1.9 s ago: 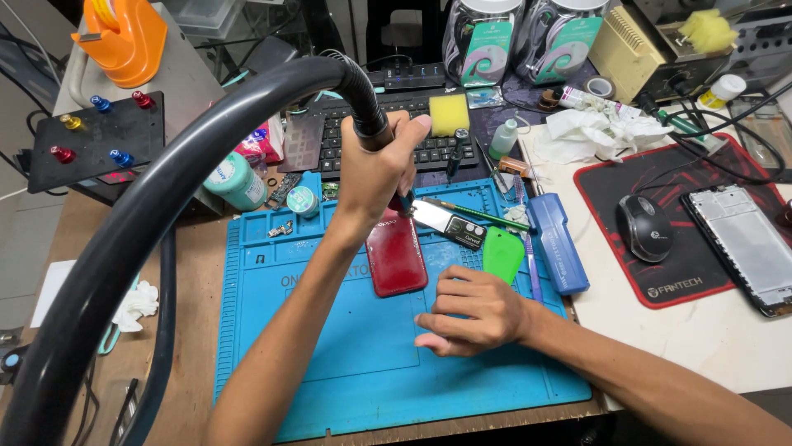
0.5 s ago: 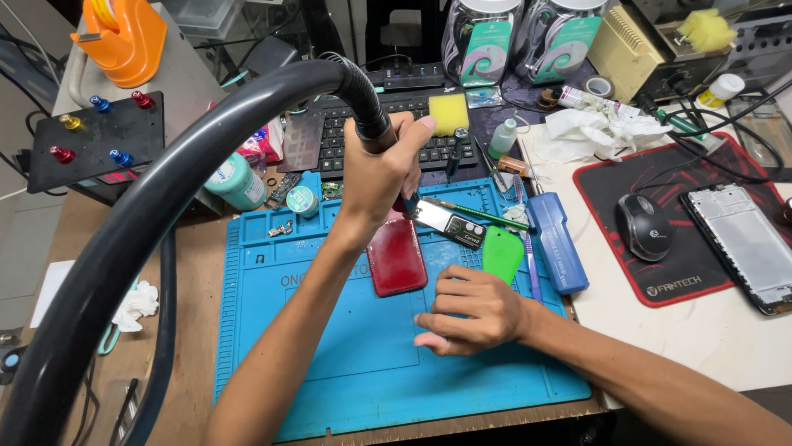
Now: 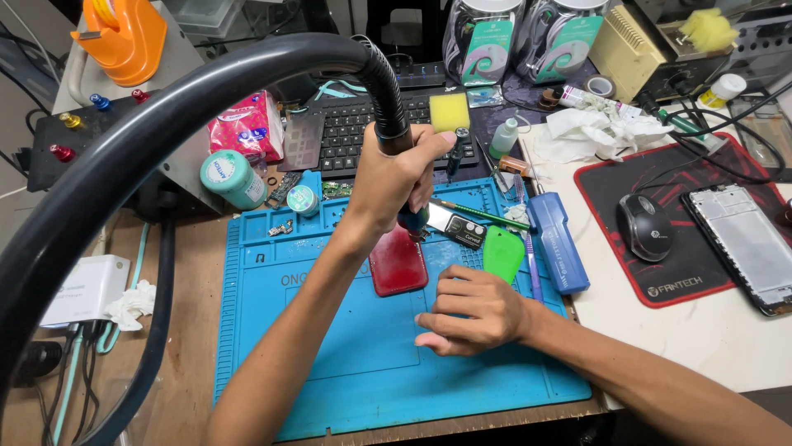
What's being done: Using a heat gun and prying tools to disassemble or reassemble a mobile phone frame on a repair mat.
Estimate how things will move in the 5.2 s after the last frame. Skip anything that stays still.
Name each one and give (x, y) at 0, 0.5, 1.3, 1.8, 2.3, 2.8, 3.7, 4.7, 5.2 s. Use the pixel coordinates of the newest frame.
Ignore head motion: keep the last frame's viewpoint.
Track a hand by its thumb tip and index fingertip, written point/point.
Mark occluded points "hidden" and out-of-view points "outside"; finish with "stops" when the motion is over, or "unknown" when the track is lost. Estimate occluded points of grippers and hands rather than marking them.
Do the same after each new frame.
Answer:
black hot air gun with hose: (400, 167) (389, 155) (402, 169) (393, 159) (382, 150) (399, 167) (397, 163) (374, 147) (389, 154)
left hand: (455, 143)/(424, 181) (438, 125)/(411, 174) (459, 145)/(421, 183) (448, 130)/(418, 176) (429, 120)/(403, 169) (456, 142)/(419, 182) (454, 138)/(420, 179) (420, 112)/(401, 162) (441, 127)/(412, 171)

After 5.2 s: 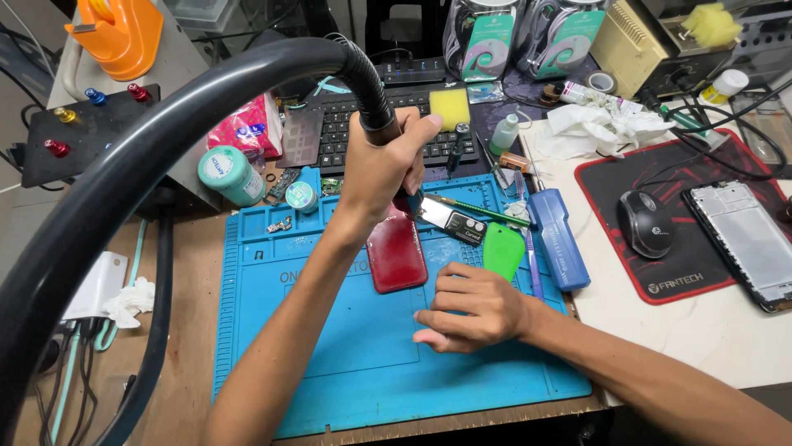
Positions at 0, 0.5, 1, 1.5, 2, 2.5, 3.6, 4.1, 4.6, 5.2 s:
black hot air gun with hose: (389, 149) (402, 162) (393, 151) (394, 151) (411, 165) (390, 148) (403, 156) (396, 150) (405, 159) (393, 149)
left hand: (442, 121)/(412, 165) (464, 140)/(425, 177) (445, 124)/(415, 167) (443, 125)/(415, 169) (465, 148)/(430, 184) (436, 119)/(412, 167) (455, 133)/(424, 173) (449, 129)/(416, 170) (461, 139)/(414, 174) (446, 123)/(400, 166)

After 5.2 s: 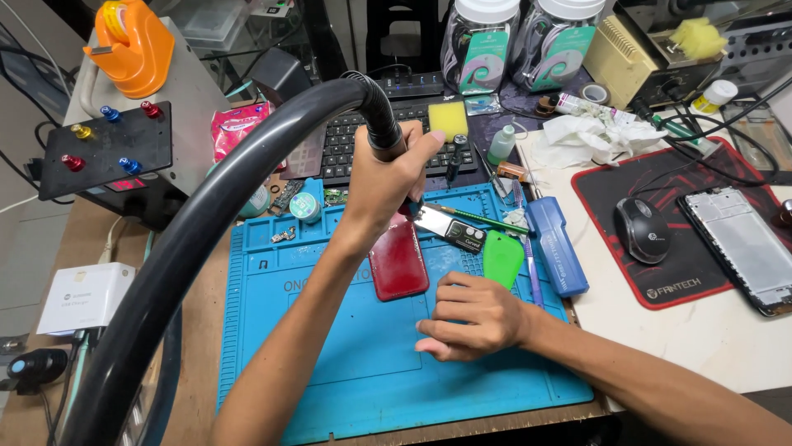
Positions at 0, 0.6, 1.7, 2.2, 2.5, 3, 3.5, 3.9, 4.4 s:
black hot air gun with hose: (392, 161) (384, 155) (381, 150) (297, 186) (164, 252) outside outside outside (27, 175)
left hand: (443, 136)/(400, 177) (435, 131)/(409, 171) (430, 114)/(412, 163) (306, 117)/(305, 177) (38, 233)/(145, 233) outside outside outside (18, 244)/(37, 216)
right hand: (414, 347)/(421, 325) (417, 343)/(423, 331) (416, 347)/(422, 335) (395, 350)/(390, 331) (357, 368)/(351, 351) (225, 401)/(192, 383) (207, 398)/(187, 389) (199, 423)/(216, 377) (246, 356)/(277, 325)

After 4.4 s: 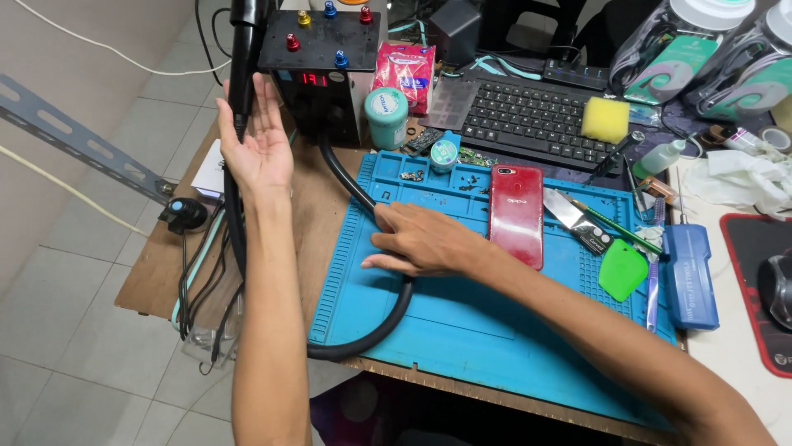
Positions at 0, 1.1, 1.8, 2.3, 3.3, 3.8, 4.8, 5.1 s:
red smartphone: (516, 216) (516, 216) (516, 216) (523, 224) (519, 229) (556, 206) (581, 193) (580, 193)
metal pry blade with black handle: (577, 221) (577, 221) (575, 218) (568, 219) (569, 216) (588, 196) (598, 207) (598, 217)
left hand: (220, 101)/(229, 84) (323, 89)/(348, 110) (549, 125)/(530, 146) (540, 159)/(521, 172) (547, 174)/(520, 172) (574, 141)/(547, 144) (592, 169)/(580, 153) (585, 167)/(580, 148)
right hand: (366, 267)/(392, 252) (476, 294)/(477, 290) (581, 234)/(586, 215) (569, 233)/(577, 209) (567, 228)/(573, 200) (589, 210)/(598, 182) (605, 217)/(613, 193) (602, 222)/(612, 198)

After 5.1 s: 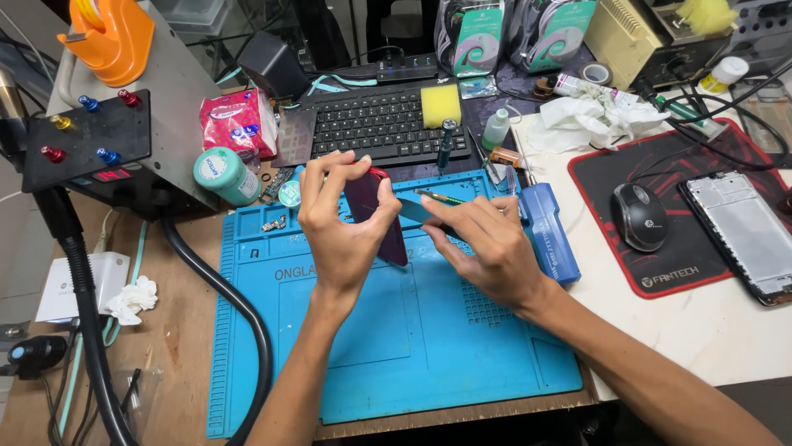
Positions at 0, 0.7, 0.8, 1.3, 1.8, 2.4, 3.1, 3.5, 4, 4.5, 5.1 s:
red smartphone: (377, 213) (376, 226) (374, 225) (350, 216) (353, 222) (352, 225) (348, 227) (348, 227) (345, 226) (353, 231) (346, 231)
metal pry blade with black handle: (428, 217) (420, 240) (419, 240) (423, 240) (451, 234) (418, 221) (395, 221) (392, 224) (395, 248) (411, 248) (392, 242)
left hand: (384, 181)/(370, 165) (380, 185)/(371, 181) (379, 184)/(369, 183) (321, 172)/(310, 175) (327, 182)/(314, 181) (327, 190)/(314, 189) (332, 195)/(321, 193) (331, 194)/(320, 192) (341, 198)/(331, 198) stops
right hand: (431, 222)/(420, 202) (421, 247)/(410, 224) (421, 246)/(410, 227) (427, 244)/(426, 229) (437, 229)/(423, 223) (378, 223)/(379, 211) (360, 214)/(365, 210) (358, 216)/(361, 213) (365, 228)/(367, 232) (382, 227)/(389, 230) (364, 223)/(368, 225)

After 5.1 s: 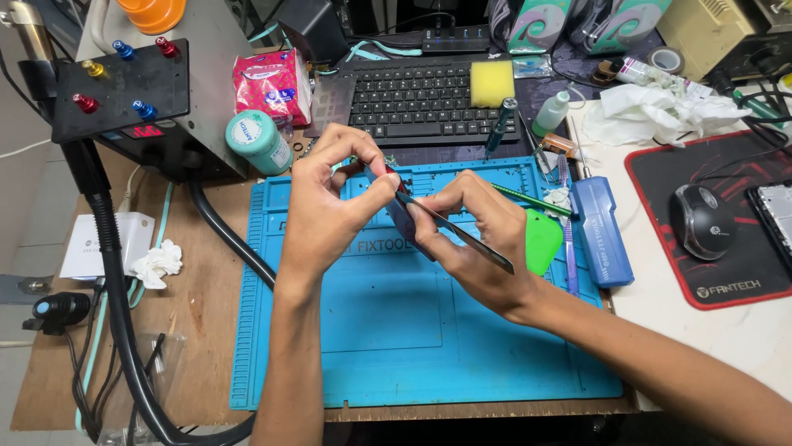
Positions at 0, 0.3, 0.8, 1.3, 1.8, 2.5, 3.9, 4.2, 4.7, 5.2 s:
metal pry blade with black handle: (454, 230) (443, 229) (445, 221) (450, 223) (459, 238) (461, 243) (457, 228) (465, 252) (493, 269) (459, 232)
left hand: (398, 178)/(386, 176) (395, 175)/(384, 175) (395, 174)/(387, 174) (401, 157)/(398, 168) (416, 168)/(397, 171) (404, 159)/(382, 173) (399, 159)/(373, 175) (403, 162)/(377, 177) stops
right hand: (418, 206)/(423, 208) (406, 205)/(407, 207) (404, 196)/(409, 199) (422, 204)/(424, 199) (437, 219)/(443, 215) (425, 216)/(426, 216) (416, 200)/(413, 198) (430, 231)/(428, 233) (457, 245)/(462, 248) (418, 204)/(417, 206)

